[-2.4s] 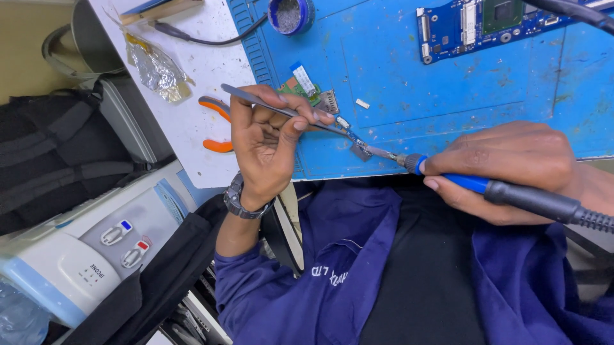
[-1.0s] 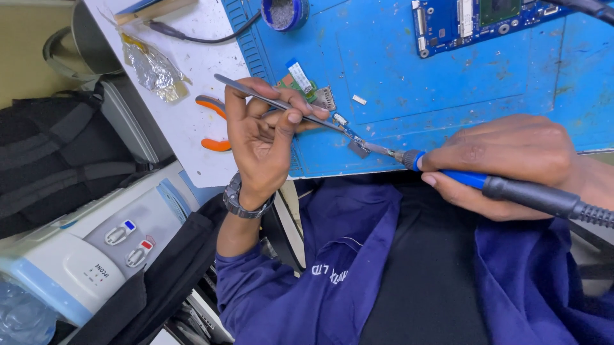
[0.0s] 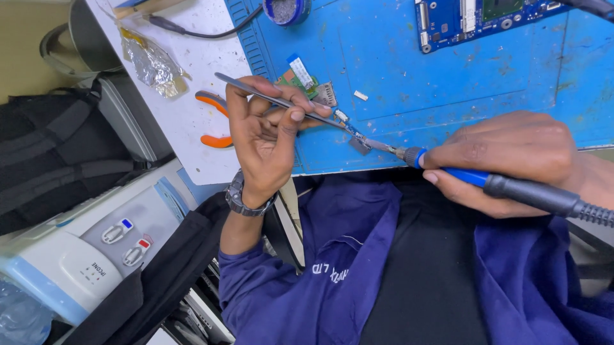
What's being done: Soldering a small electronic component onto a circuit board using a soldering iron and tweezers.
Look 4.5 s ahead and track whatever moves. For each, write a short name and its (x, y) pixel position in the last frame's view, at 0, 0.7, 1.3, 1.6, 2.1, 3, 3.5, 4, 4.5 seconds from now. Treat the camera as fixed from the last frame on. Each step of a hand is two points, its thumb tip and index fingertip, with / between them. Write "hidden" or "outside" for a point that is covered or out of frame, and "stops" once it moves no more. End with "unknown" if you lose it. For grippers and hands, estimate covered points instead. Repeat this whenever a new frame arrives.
blue and black soldering iron: (485, 180) (482, 188) stops
left hand: (293, 108)/(275, 94) (292, 108)/(275, 90) (292, 108)/(274, 87) (293, 108)/(276, 90) (292, 107)/(275, 89) (295, 116)/(276, 105) stops

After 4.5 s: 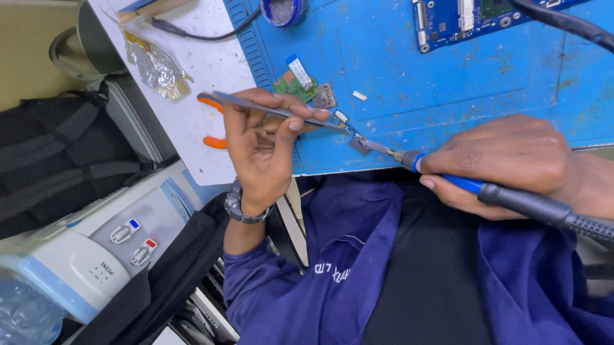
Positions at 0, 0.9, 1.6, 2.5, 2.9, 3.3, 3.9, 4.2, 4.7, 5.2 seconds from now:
blue and black soldering iron: (479, 189) (479, 188) (479, 188) (479, 188) (485, 190) (480, 199) (469, 208) (469, 209) (480, 207) outside
metal tweezers: (279, 111) (284, 106) (285, 101) (272, 106) (276, 157) (270, 144) (270, 142) (270, 142) (270, 142) (164, 227)
small narrow blue circuit board with port: (353, 132) (353, 132) (353, 132) (353, 132) (353, 132) (350, 136) (354, 134) (356, 133) (360, 133) (373, 126)
left hand: (294, 117)/(278, 104) (296, 112)/(280, 100) (296, 106)/(281, 94) (283, 109)/(267, 99) (289, 158)/(264, 154) (286, 144)/(261, 139) (288, 142)/(261, 137) (291, 142)/(263, 136) (289, 140)/(264, 135) (199, 217)/(146, 231)
right hand: (422, 178)/(423, 173) (423, 178)/(422, 175) (423, 181)/(423, 175) (423, 179)/(423, 175) (427, 182)/(430, 177) (427, 191)/(425, 179) (429, 199)/(417, 184) (425, 200)/(415, 185) (433, 200)/(430, 184) (556, 81)/(565, 59)

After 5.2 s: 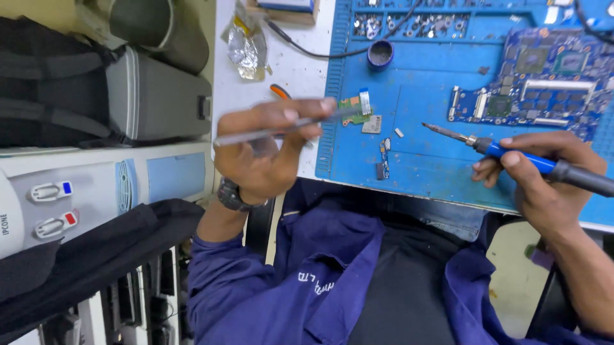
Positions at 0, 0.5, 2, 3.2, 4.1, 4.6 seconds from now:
blue and black soldering iron: (542, 166) (527, 163) (511, 182) (510, 188) (533, 183) (506, 188)
metal tweezers: (291, 126) outside outside outside outside (358, 150)
left hand: (314, 133)/(289, 117) outside outside outside outside (366, 152)/(365, 126)
right hand: (503, 152)/(505, 145) (500, 152)/(496, 147) (481, 173)/(478, 164) (477, 177)/(474, 169) (502, 173)/(492, 161) (473, 183)/(467, 170)

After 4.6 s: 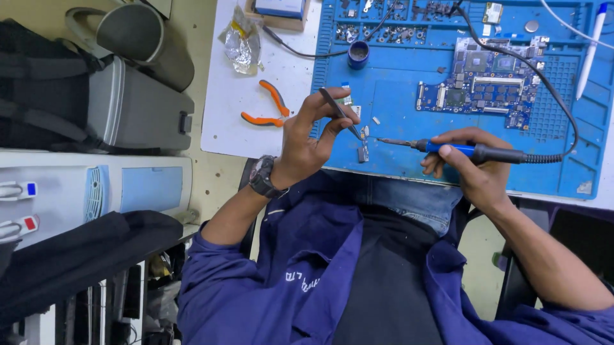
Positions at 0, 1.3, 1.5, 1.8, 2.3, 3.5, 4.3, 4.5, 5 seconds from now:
blue and black soldering iron: (465, 151) (448, 160) (446, 160) (444, 162) stops
left hand: (349, 119)/(346, 92) (361, 119)/(354, 81) (360, 119)/(353, 81) (361, 120)/(354, 83) (356, 117)/(347, 80) (355, 123)/(350, 88) stops
right hand: (439, 149)/(435, 140) (423, 153)/(411, 148) (425, 153)/(415, 147) (425, 153)/(414, 147) (419, 156)/(408, 149) stops

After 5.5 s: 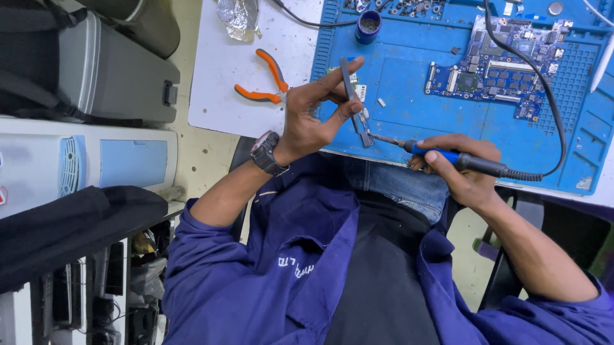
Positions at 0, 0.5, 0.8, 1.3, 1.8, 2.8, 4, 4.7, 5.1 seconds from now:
left hand: (363, 103)/(356, 60) (355, 92)/(351, 55) (358, 97)/(359, 64) (358, 96)/(360, 65) (356, 92)/(359, 63) (358, 94)/(365, 68) (352, 88)/(351, 73) (355, 93)/(353, 83) (353, 88)/(351, 77)

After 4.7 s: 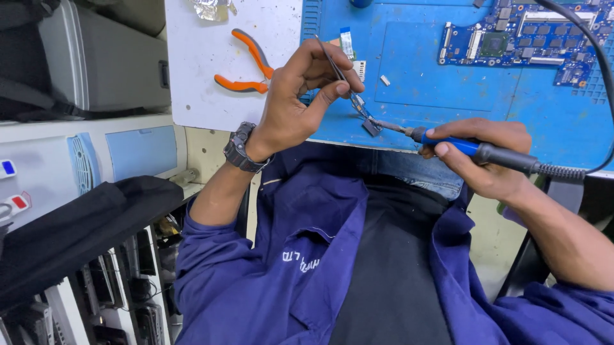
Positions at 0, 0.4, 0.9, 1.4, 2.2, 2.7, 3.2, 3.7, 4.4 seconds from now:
left hand: (348, 81)/(344, 68) (346, 73)/(342, 60) (343, 70)/(336, 51) (347, 74)/(337, 61) (346, 74)/(339, 61) stops

